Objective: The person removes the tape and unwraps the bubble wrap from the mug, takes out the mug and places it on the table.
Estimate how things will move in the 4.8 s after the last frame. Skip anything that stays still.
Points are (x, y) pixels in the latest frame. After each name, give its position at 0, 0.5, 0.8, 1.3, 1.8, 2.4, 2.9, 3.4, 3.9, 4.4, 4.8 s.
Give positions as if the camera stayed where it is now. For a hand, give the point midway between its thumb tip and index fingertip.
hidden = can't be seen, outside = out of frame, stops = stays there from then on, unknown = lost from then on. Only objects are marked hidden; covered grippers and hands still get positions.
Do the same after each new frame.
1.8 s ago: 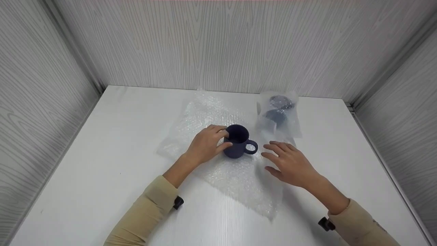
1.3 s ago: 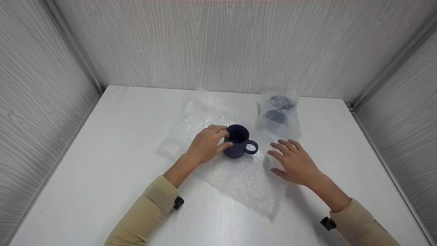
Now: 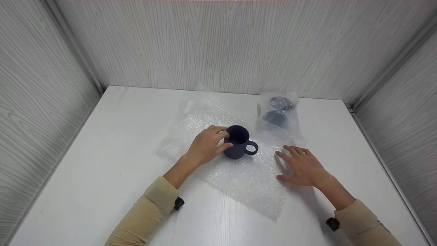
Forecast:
dark blue mug: (236, 142) (236, 142) (237, 143) (238, 143) (238, 143) (237, 142) (235, 142) (226, 140) (200, 140) (175, 144) (154, 145)
left hand: (227, 139) (228, 138) (234, 135) (243, 137) (245, 140) (242, 142) (239, 143) (230, 139) (205, 135) (178, 136) (157, 136)

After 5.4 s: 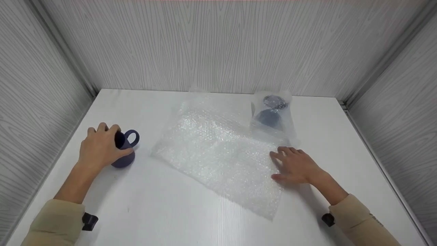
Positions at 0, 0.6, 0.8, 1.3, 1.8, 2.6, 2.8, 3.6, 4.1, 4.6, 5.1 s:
dark blue mug: (120, 149) (102, 152) (100, 152) (100, 152) (95, 153) stops
left hand: (124, 138) (103, 139) (100, 139) (100, 137) (107, 135) (162, 143) (170, 146) (193, 161) (192, 165) (187, 161) (183, 158)
right hand: (269, 161) (269, 161) (269, 161) (269, 161) (268, 162) (268, 163) (269, 164) (265, 167) (264, 169) (261, 171) (258, 174)

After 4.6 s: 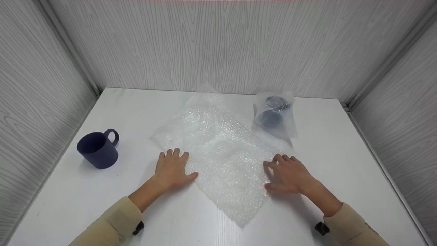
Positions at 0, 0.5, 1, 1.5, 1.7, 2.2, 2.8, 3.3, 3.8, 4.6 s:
clear bubble wrap sheet: (221, 154) (219, 153) (218, 152) (219, 150) (219, 150) (219, 148) (218, 147) (217, 145) (213, 144) (209, 141)
left hand: (189, 160) (185, 157) (184, 156) (196, 165) (202, 168) (203, 170) (199, 167) (195, 163) (188, 159) (180, 152)
right hand: (263, 172) (259, 174) (257, 176) (255, 177) (254, 177) (253, 178) (256, 171) (256, 173) (251, 175) (242, 178)

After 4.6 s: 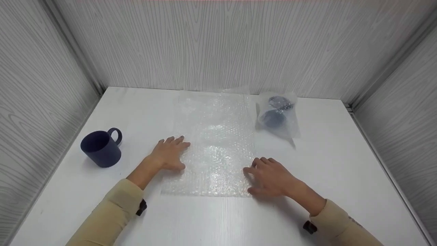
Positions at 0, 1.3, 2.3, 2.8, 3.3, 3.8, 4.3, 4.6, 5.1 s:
left hand: (183, 151) (212, 161) (217, 171) stops
right hand: (245, 178) (244, 169) (266, 127) (275, 112) (273, 108) (269, 106) (269, 107) (272, 108) (274, 111)

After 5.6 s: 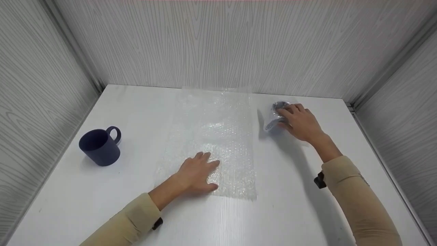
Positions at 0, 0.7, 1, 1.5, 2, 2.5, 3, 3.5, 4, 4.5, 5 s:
bubble-wrapped blue mug: (279, 117) (281, 121) (282, 124) (283, 127) (283, 131) (285, 135) (286, 138) stops
left hand: (215, 170) (215, 169) (215, 170) (216, 170) (215, 170) (216, 169) (215, 170) (215, 169) (223, 158) (252, 150) (269, 142)
right hand: (275, 114) (276, 119) (277, 122) (278, 126) (279, 130) (281, 135) (283, 139) (284, 142) (285, 142) (290, 143) (295, 144)

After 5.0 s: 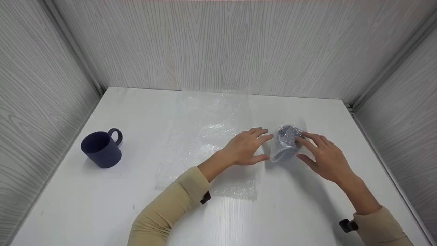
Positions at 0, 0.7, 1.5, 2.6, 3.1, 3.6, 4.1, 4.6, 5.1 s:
left hand: (268, 143) (276, 139) (280, 143) (283, 141) (283, 141) (282, 142) (282, 144) (285, 147) (285, 148)
right hand: (294, 145) (294, 144) (296, 143) (297, 145) (292, 148) (288, 148) (291, 146) (299, 146) (304, 144)

